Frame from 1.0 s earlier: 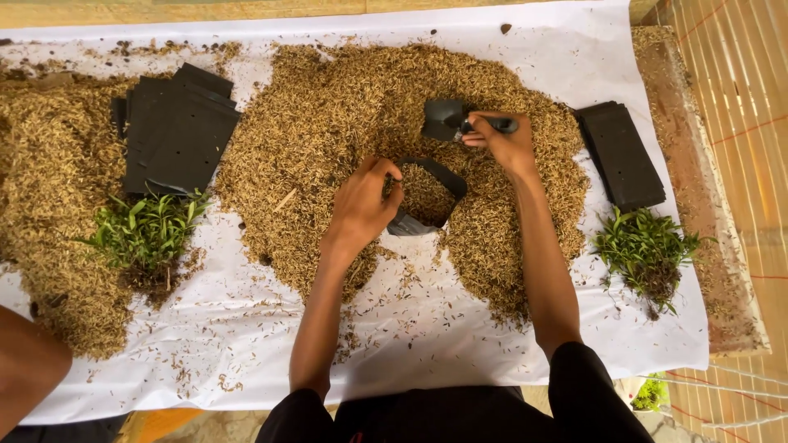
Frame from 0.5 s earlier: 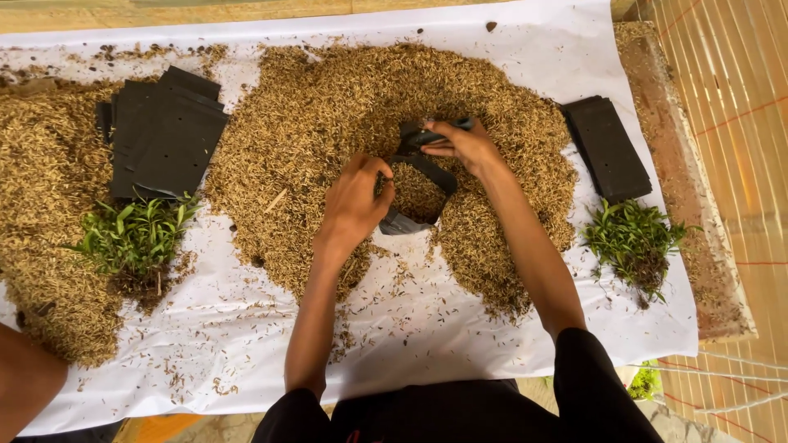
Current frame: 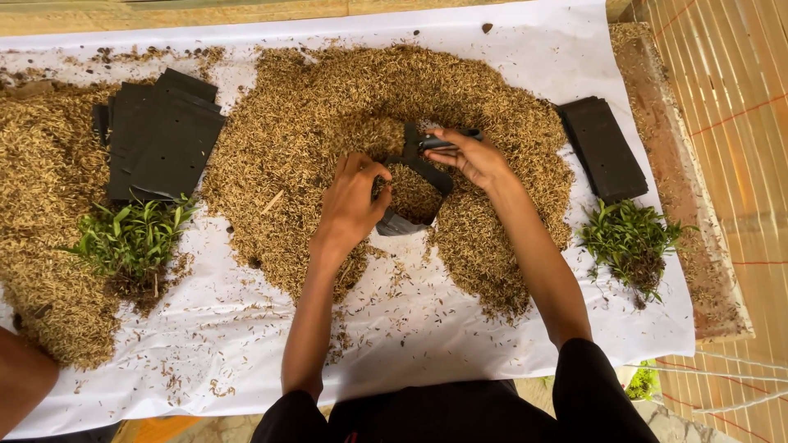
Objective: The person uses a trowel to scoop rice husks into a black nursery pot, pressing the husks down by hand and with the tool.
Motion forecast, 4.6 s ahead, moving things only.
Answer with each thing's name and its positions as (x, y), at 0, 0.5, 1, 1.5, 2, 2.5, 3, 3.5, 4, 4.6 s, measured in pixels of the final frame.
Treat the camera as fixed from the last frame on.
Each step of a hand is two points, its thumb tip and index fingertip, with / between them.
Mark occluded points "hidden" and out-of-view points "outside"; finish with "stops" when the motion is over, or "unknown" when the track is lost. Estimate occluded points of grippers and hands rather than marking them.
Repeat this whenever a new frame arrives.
dark garden trowel: (421, 141) (472, 153) (472, 212) (469, 204) (474, 198) (460, 192) (446, 197) (455, 203) (490, 140) (411, 141)
left hand: (383, 194)/(386, 185) (386, 192)/(394, 178) (380, 195)/(395, 160) (385, 196)/(400, 158) (398, 173)/(392, 131) (397, 188)/(391, 150) (393, 210)/(396, 152) (389, 210)/(389, 155) (379, 224)/(398, 191) (367, 219)/(385, 220)
right hand: (437, 135)/(433, 136) (499, 149)/(487, 148) (506, 210)/(487, 208) (483, 207)/(477, 203) (486, 178)/(488, 193) (474, 171)/(483, 203) (453, 176)/(465, 202) (469, 179)/(473, 203) (500, 152)/(505, 136) (422, 133)/(421, 141)

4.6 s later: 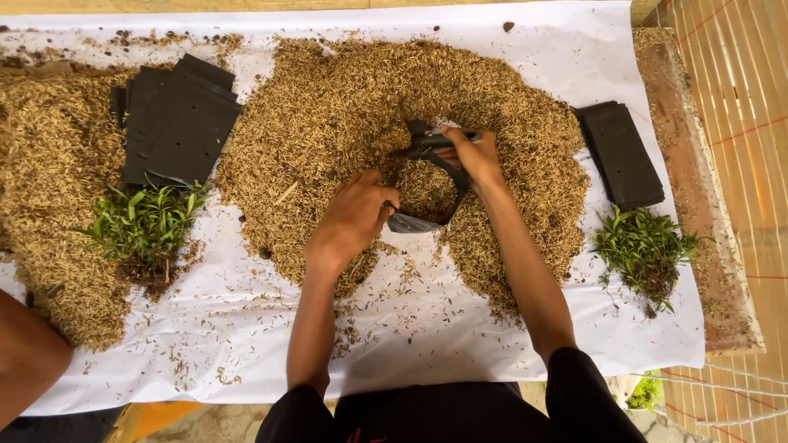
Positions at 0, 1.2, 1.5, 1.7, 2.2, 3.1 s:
dark garden trowel: (431, 137) (465, 178) (468, 171) (479, 166) (459, 185) (463, 191)
left hand: (387, 213)/(404, 214) (388, 218)/(400, 227) (398, 222)/(404, 238) (403, 221)/(407, 236) (402, 223)/(409, 233) (391, 136)/(406, 125)
right hand: (443, 129)/(440, 137) (487, 158)/(483, 168) (484, 146)/(480, 159) (496, 138)/(492, 154) (466, 161)/(483, 189) (471, 171)/(477, 195)

